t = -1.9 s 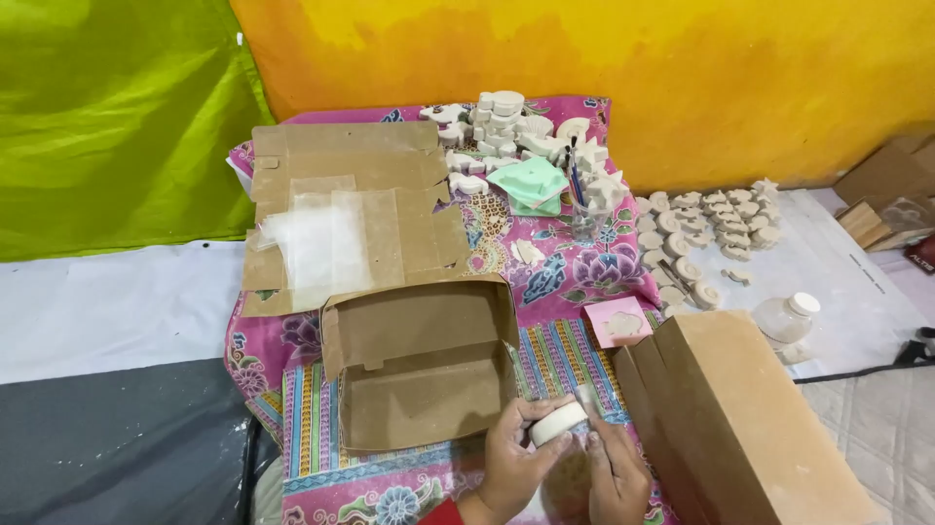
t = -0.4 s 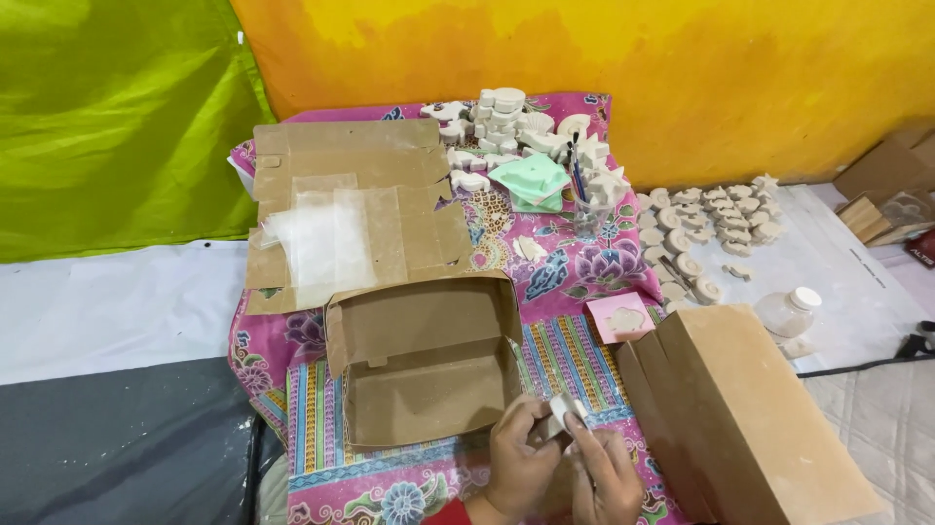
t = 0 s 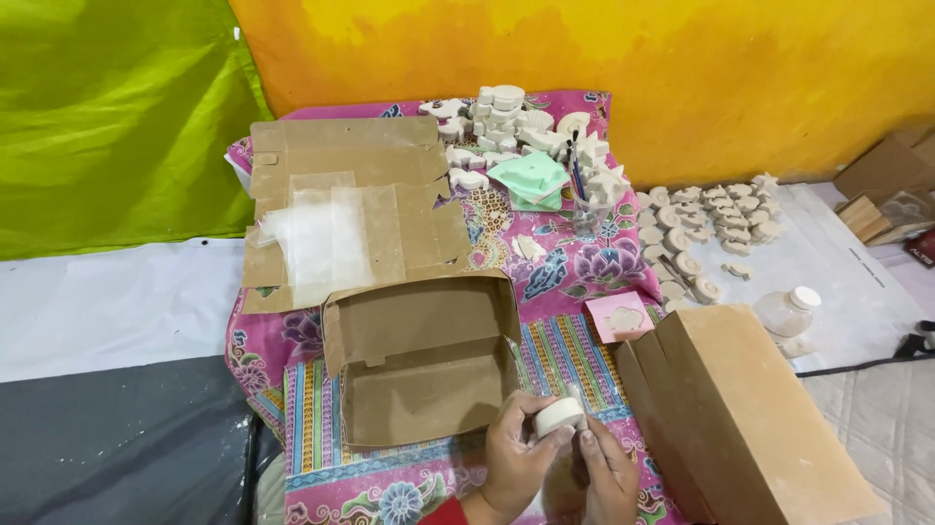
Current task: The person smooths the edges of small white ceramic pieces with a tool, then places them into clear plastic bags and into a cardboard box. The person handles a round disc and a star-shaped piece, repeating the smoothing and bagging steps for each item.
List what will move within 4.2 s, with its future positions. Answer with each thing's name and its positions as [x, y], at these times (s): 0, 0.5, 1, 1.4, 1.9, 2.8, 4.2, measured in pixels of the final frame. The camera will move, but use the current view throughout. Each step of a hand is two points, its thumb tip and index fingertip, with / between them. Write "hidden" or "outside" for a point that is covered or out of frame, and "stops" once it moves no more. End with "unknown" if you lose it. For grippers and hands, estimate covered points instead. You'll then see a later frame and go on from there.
round white ceramic piece: [558, 417] [557, 416] [549, 413] [548, 412] [537, 401] [554, 416] [542, 408]
slim smoothing tool: [580, 414] [588, 413] [580, 413] [580, 422] [566, 427] [582, 415] [588, 418]
left hand: [571, 427]/[554, 405] [572, 427]/[553, 410] [563, 423]/[538, 402] [563, 421]/[539, 398] [551, 409]/[523, 387] [571, 426]/[545, 408] [552, 414]/[535, 402]
right hand: [584, 437]/[583, 413] [588, 439]/[584, 412] [578, 442]/[582, 408] [584, 434]/[570, 414] [572, 452]/[568, 420] [589, 435]/[576, 412] [582, 445]/[584, 417]

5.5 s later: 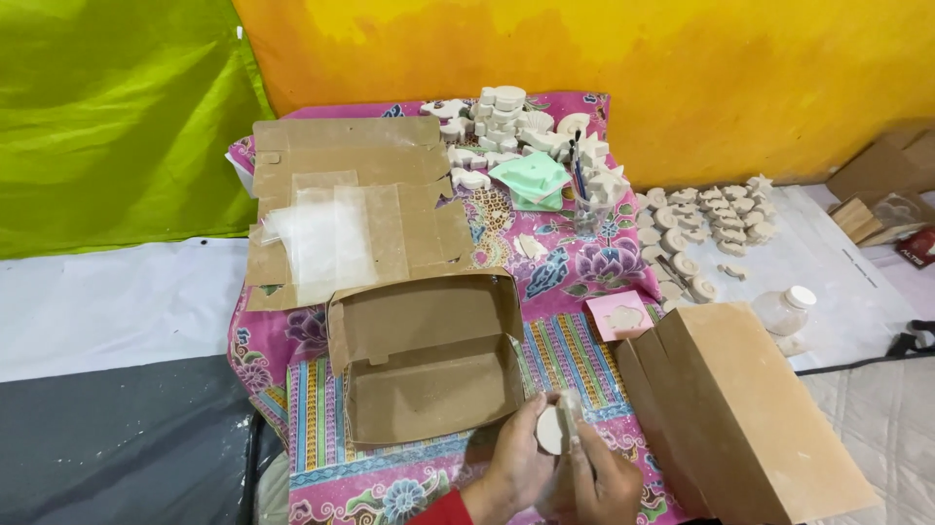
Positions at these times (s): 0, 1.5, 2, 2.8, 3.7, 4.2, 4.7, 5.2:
round white ceramic piece: [555, 429] [555, 434] [563, 424] [577, 402] [583, 400] stops
slim smoothing tool: [571, 423] [571, 431] [551, 451] [599, 405] [579, 418] [588, 418] [611, 412] [585, 424]
left hand: [541, 393]/[567, 395] [544, 399]/[568, 402] [538, 397]/[565, 396] [564, 372]/[585, 373] [563, 375]/[592, 374] [565, 379]/[587, 380] [557, 377]/[588, 378] [566, 388]/[586, 383]
right hand: [577, 445]/[572, 422] [580, 451]/[574, 430] [556, 471]/[549, 449] [604, 426]/[603, 402] [579, 445]/[577, 421] [589, 442]/[586, 420] [610, 436]/[618, 406] [594, 443]/[596, 422]

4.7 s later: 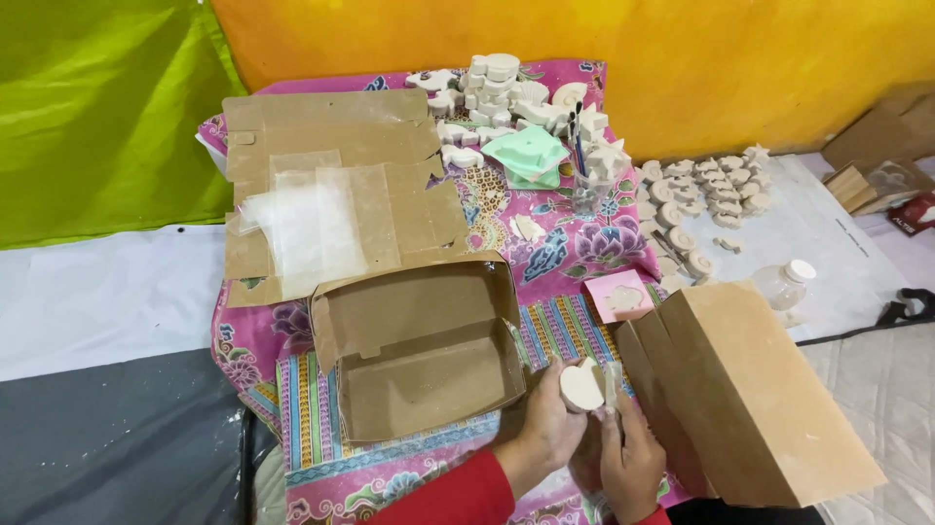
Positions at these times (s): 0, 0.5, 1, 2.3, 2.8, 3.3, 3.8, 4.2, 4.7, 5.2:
round white ceramic piece: [581, 385] [585, 383] [578, 388] [582, 395] [579, 399] [580, 401] [579, 383] [578, 390] [571, 389] [576, 405]
slim smoothing tool: [611, 394] [585, 408] [581, 404] [611, 389] [607, 384] [606, 379] [601, 415] [605, 418] [610, 423] [616, 428]
left hand: [555, 360]/[587, 360] [564, 371]/[585, 365] [567, 373]/[579, 370] [580, 372]/[583, 368] [583, 384]/[574, 378] [583, 389]/[577, 380] [581, 367]/[587, 360] [578, 362]/[601, 364] [558, 362]/[603, 377] [547, 366]/[568, 373]
right hand: [610, 418]/[618, 388] [595, 426]/[596, 405] [600, 424]/[590, 403] [630, 433]/[612, 389] [617, 412]/[604, 383] [616, 409]/[605, 382] [602, 419]/[597, 395] [597, 377]/[577, 353] [584, 392]/[580, 344] [578, 422]/[579, 388]

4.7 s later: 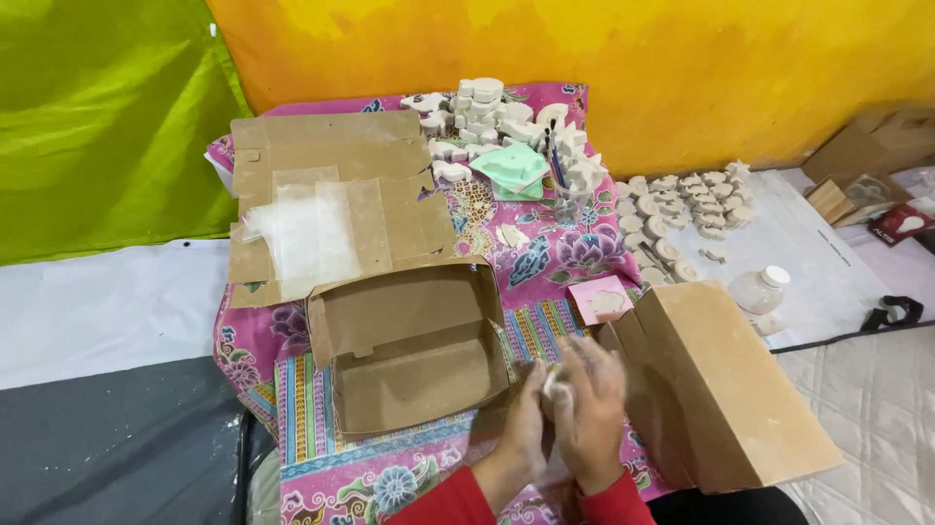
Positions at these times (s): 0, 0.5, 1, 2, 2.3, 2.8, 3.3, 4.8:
round white ceramic piece: [555, 388] [560, 402] [566, 401] [579, 399] [607, 386] [567, 404] [567, 412] [550, 400]
left hand: [543, 362]/[585, 376] [533, 366]/[553, 374] [534, 387]/[546, 366] [570, 393]/[577, 358] [574, 399]/[563, 399] [545, 384]/[569, 380] [560, 385]/[569, 406] [542, 377]/[557, 397]
right hand: [563, 385]/[560, 343] [561, 417]/[561, 385] [524, 391]/[523, 343] [592, 402]/[596, 373] [631, 390]/[618, 368] [588, 396]/[575, 381] [591, 369]/[584, 377] [566, 394]/[559, 355]

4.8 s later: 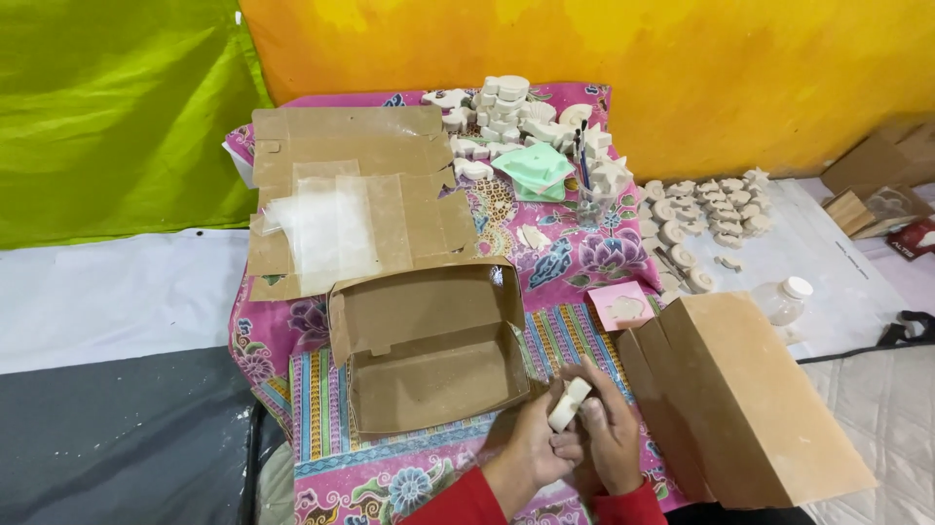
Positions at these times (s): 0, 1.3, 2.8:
left hand: [560, 380]/[576, 401] [575, 389]/[606, 367] [556, 379]/[569, 382]
right hand: [588, 399]/[582, 359] [603, 365]/[588, 361] [568, 387]/[566, 377]

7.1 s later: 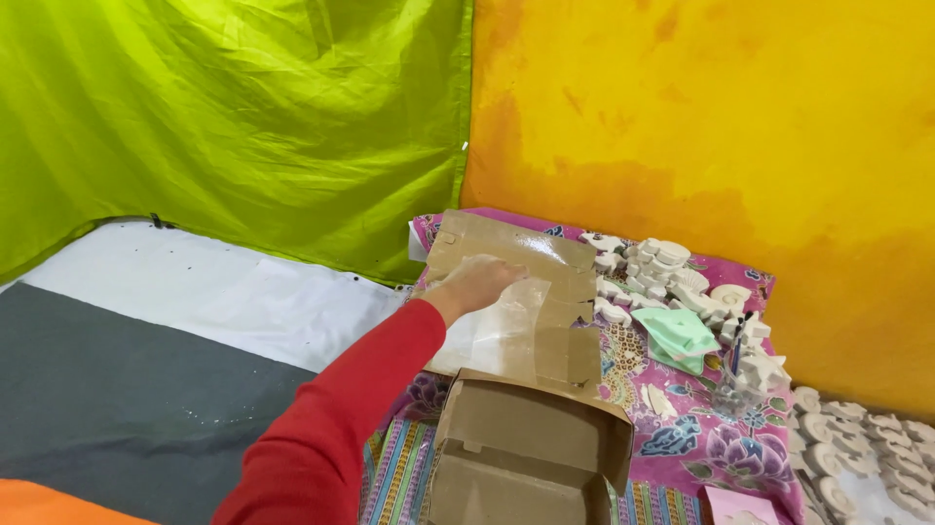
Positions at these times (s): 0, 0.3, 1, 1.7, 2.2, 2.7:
round white ceramic piece: hidden outside [693, 510] outside outside outside
clear plastic bag: [500, 298] [538, 307] [612, 495] [626, 520] [615, 520] outside
left hand: [504, 279]/[525, 273] [531, 274]/[559, 279] [633, 428]/[645, 436] [656, 499]/[664, 467] [611, 469]/[628, 466] [639, 523]/[657, 514]

